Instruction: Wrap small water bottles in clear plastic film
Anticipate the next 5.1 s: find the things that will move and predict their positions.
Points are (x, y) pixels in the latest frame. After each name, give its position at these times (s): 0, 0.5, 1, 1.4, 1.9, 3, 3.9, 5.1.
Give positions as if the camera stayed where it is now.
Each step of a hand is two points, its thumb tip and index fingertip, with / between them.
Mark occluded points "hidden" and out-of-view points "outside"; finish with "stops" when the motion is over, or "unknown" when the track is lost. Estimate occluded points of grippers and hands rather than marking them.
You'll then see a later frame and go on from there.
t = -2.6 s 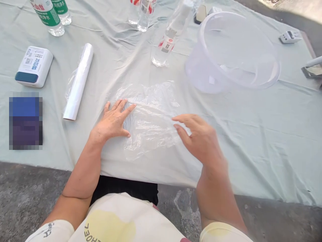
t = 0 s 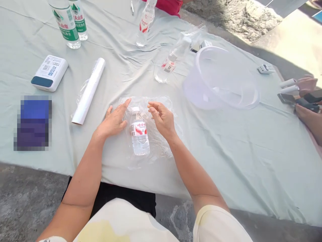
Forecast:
small red-label water bottle: (139, 133) (139, 133) (139, 133) (141, 130) (141, 132) (140, 130) (143, 131) (154, 133)
clear plastic film sheet: (148, 131) (153, 136) (159, 135) (160, 133) (156, 133) (162, 134) (160, 138) (163, 137)
left hand: (125, 122)/(130, 101) (142, 108)/(140, 103) (141, 107)/(143, 101) (129, 126)/(125, 129) (135, 104)/(134, 107) (133, 116)/(128, 111) (132, 144)/(133, 148) (156, 152)/(159, 158)
right hand: (150, 108)/(146, 104) (174, 151)/(175, 139) (186, 155)/(184, 148) (142, 136)/(145, 118) (134, 140)/(141, 120) (148, 130)/(152, 116) (150, 100)/(136, 97) (156, 109)/(164, 115)

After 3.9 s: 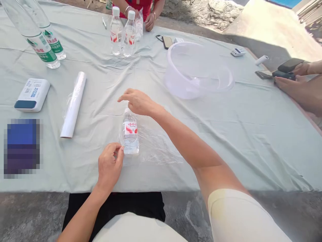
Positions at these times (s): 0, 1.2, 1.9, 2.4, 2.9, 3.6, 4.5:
small red-label water bottle: (130, 132) (142, 132) (157, 135) (158, 135) (167, 135) (175, 137) (172, 133)
clear plastic film sheet: (148, 136) (152, 134) (165, 134) (165, 133) (168, 133) (174, 138) (174, 132)
left hand: (121, 147)/(124, 151) (147, 150)/(151, 155) (179, 158)/(179, 153) (181, 161)/(180, 156) (190, 168)/(187, 166) (206, 199)/(201, 187) (151, 125)/(162, 132)
right hand: (132, 102)/(120, 102) (141, 110)/(149, 114) (157, 106)/(163, 112) (176, 114)/(175, 115) (181, 107)/(177, 104) (176, 116)/(186, 123) (204, 104)/(192, 115)

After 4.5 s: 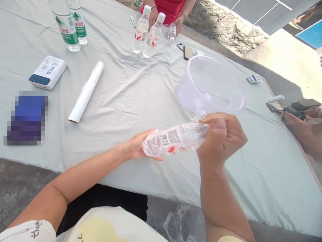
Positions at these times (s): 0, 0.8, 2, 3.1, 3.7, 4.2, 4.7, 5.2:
small red-label water bottle: (175, 140) (163, 70) stops
clear plastic film sheet: (177, 139) (163, 68) (167, 65) stops
clear plastic film sheet: hidden hidden (214, 74) (150, 125) (150, 126) (144, 125) (142, 123) (140, 122)
left hand: (156, 127)/(165, 137) (145, 121)/(153, 126) (148, 123)/(154, 125) (147, 123)/(144, 119) (149, 119)/(145, 125) (144, 117)/(139, 121) (129, 112)/(127, 113) (130, 113)/(125, 105)
right hand: (217, 119)/(202, 127) (178, 42)/(176, 48) (219, 65)/(212, 72) (154, 126)/(155, 127) (162, 125)/(162, 126) (146, 131)/(145, 124) (166, 126)/(166, 126) (157, 128)/(158, 120)

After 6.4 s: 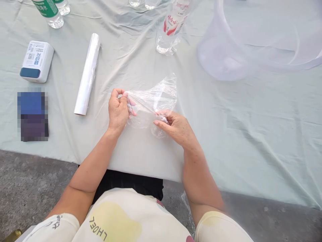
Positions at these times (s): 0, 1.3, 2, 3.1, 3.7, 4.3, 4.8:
small red-label water bottle: hidden outside outside outside (161, 50) (166, 120) (146, 114)
clear plastic film sheet: (153, 104) (161, 114) (160, 113) (160, 114) (152, 111) (159, 114) (154, 113)
left hand: (127, 91)/(126, 96) (142, 121)/(144, 107) (142, 123)/(130, 99) (141, 124)/(128, 95) (142, 124)/(129, 95) (140, 125)/(129, 93) (128, 115)/(127, 96)
right hand: (155, 121)/(153, 117) (152, 77)/(149, 71) (205, 99)/(205, 91) (134, 8)/outside unknown

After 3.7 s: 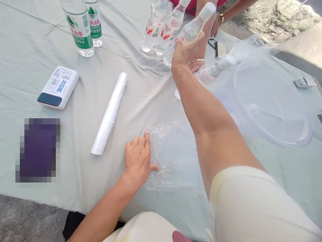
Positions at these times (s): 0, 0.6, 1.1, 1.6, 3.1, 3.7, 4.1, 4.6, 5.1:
small red-label water bottle: (183, 97) (181, 166) (157, 151) (147, 149) (150, 151) (150, 151) (150, 151) (152, 148) (154, 150)
clear plastic film sheet: (172, 158) (176, 157) (175, 157) (173, 153) (171, 149) (180, 156) (175, 149) (175, 154) (168, 159)
left hand: (158, 168)/(147, 134) (157, 170)/(149, 133) (148, 161)/(149, 139) (150, 134)/(156, 128) (160, 116)/(165, 117) (150, 173)/(151, 169) (139, 186)/(139, 163) (139, 189)/(139, 164) (137, 181)/(134, 185)

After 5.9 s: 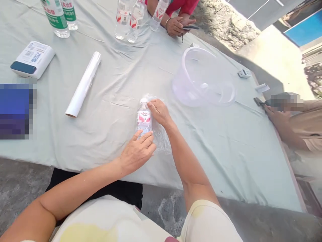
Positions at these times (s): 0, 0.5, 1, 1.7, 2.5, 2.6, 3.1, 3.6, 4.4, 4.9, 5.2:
small red-label water bottle: (144, 121) (156, 121) (168, 127) (167, 119) (162, 60) (158, 59) (162, 55) stops
clear plastic film sheet: (152, 124) (159, 121) (168, 128) (169, 118) (162, 58) (159, 58) (165, 50) stops
clear plastic film sheet: hidden hidden hidden hidden hidden hidden hidden hidden (145, 121) (152, 120) (156, 112)
left hand: (152, 149)/(151, 150) (174, 162)/(175, 148) (179, 173)/(181, 162) (143, 111)/(158, 123) (139, 107)/(145, 110) (139, 108)/(145, 111) (141, 108)/(146, 110) (142, 108)/(146, 111) (146, 116)/(144, 120) (142, 118)/(141, 116) (145, 121)/(140, 123)
right hand: (149, 101)/(149, 113) (178, 97)/(172, 99) (165, 104)/(161, 104) (194, 96)/(191, 102) (174, 32)/(173, 36) (165, 34)/(168, 37) (204, 58)/(205, 55) (194, 89)/(196, 86) (151, 118)/(150, 120) (163, 116)/(163, 119) (174, 114)/(172, 111)

